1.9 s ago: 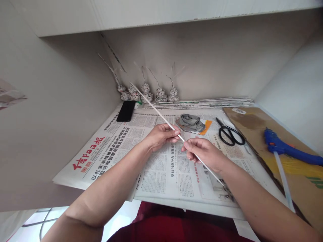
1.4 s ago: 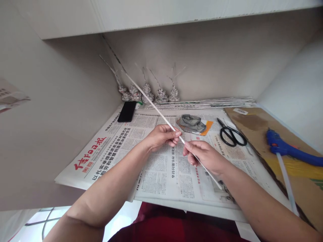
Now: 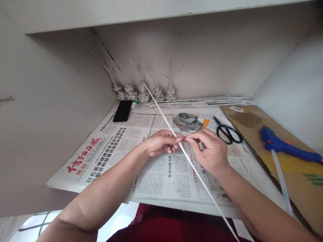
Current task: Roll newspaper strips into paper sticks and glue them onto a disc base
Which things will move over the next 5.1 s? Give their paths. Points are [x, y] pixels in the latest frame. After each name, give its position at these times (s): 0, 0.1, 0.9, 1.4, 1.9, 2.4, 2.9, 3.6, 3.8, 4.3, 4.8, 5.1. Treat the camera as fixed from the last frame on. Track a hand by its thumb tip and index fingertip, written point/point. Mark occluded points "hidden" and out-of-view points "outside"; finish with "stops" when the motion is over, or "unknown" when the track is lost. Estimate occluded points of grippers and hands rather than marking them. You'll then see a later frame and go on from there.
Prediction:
long white rolled paper stick: [183, 149] [183, 149] [182, 138] [175, 136] [180, 144] [184, 147] [183, 148] [183, 148] [185, 150] [185, 149] [188, 150] [190, 154]
left hand: [182, 140]/[186, 140] [182, 139]/[186, 140] [172, 125]/[175, 128] [178, 130]/[178, 131] [179, 132]/[177, 135] [178, 132]/[177, 134] [179, 134]/[177, 136] [180, 135]/[178, 137] [179, 134]/[178, 136] [180, 136]/[180, 137] [180, 135]/[180, 136] [178, 133]/[179, 134]
right hand: [191, 139]/[187, 141] [191, 139]/[188, 141] [172, 183]/[164, 173] [180, 145]/[181, 153] [182, 143]/[182, 154] [183, 142]/[186, 156] [181, 142]/[182, 156] [180, 144]/[183, 155] [182, 142]/[184, 156] [180, 144]/[180, 153] [181, 143]/[181, 152] [183, 141]/[184, 154]

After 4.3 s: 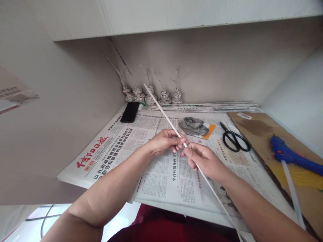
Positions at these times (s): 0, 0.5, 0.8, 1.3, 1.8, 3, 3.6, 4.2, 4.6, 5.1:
long white rolled paper stick: [191, 153] [194, 154] [196, 159] [195, 157] [194, 160] [194, 158] [193, 160] [198, 159] [197, 160] [198, 162]
left hand: [186, 140]/[186, 141] [186, 140]/[185, 140] [185, 137]/[185, 138] [184, 136]/[184, 138] [186, 143]/[186, 143] [180, 132]/[179, 134] [181, 133]/[179, 135] [184, 137]/[184, 139] [184, 139]/[185, 141] [184, 140]/[186, 141]
right hand: [186, 148]/[186, 157] [187, 147]/[186, 156] [189, 145]/[190, 158] [190, 145]/[192, 162] [188, 144]/[185, 158] [190, 144]/[194, 163] [187, 148]/[188, 162] [189, 146]/[194, 161] [189, 147]/[193, 161] [188, 146]/[191, 160]

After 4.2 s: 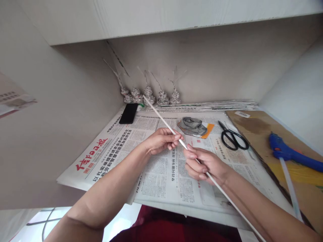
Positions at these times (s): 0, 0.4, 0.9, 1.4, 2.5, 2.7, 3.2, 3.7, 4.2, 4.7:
long white rolled paper stick: [196, 158] [195, 159] [196, 161] [195, 162] [198, 163] [196, 160] [197, 163] [195, 163] stops
right hand: [187, 146]/[192, 160] [187, 146]/[191, 161] [186, 146]/[189, 160] [185, 148]/[187, 161] [187, 146]/[192, 163] [188, 144]/[191, 162] [187, 147]/[193, 162] [188, 145]/[192, 161] [187, 145]/[186, 158] [184, 147]/[186, 159]

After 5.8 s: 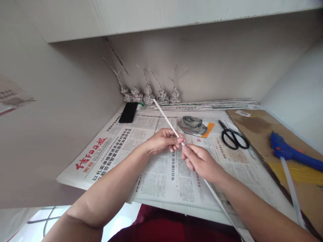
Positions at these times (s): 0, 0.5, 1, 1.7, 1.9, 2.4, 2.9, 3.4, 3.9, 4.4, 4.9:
long white rolled paper stick: [198, 168] [199, 171] [205, 172] [203, 172] [201, 172] [204, 172] [202, 173] [203, 174] [201, 174] [206, 176] [206, 178]
left hand: [183, 140]/[184, 141] [182, 138]/[184, 140] [182, 138]/[183, 139] stops

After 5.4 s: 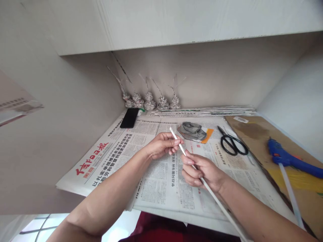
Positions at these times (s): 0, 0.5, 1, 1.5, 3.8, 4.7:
long white rolled paper stick: [207, 186] [206, 185] [205, 187] [208, 187] [185, 189] outside
left hand: [181, 141]/[182, 142] [181, 141]/[182, 142] [181, 141]/[182, 142] [180, 140]/[182, 141] outside unknown
right hand: [187, 149]/[191, 164] [187, 150]/[187, 163] [185, 152]/[186, 163] [185, 152]/[188, 165] [162, 153]/[162, 154] [238, 153]/[236, 167]

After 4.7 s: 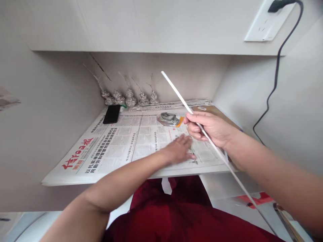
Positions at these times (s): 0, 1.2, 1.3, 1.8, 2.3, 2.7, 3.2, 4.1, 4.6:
long white rolled paper stick: [215, 147] [164, 134] [165, 131] [164, 130] [161, 128] [160, 130] [159, 132] [160, 131] [160, 127]
bundle of rolled newspaper sticks: hidden hidden hidden [176, 102] [177, 103] [174, 102] [175, 105] [179, 132] [164, 138]
right hand: [186, 115]/[186, 123] [158, 127]/[159, 135] [158, 123]/[159, 132] [174, 104]/[172, 102] [168, 106]/[167, 104] [171, 103]/[169, 102] [178, 106]/[174, 104] [178, 122]/[170, 123] [167, 140]/[163, 144]

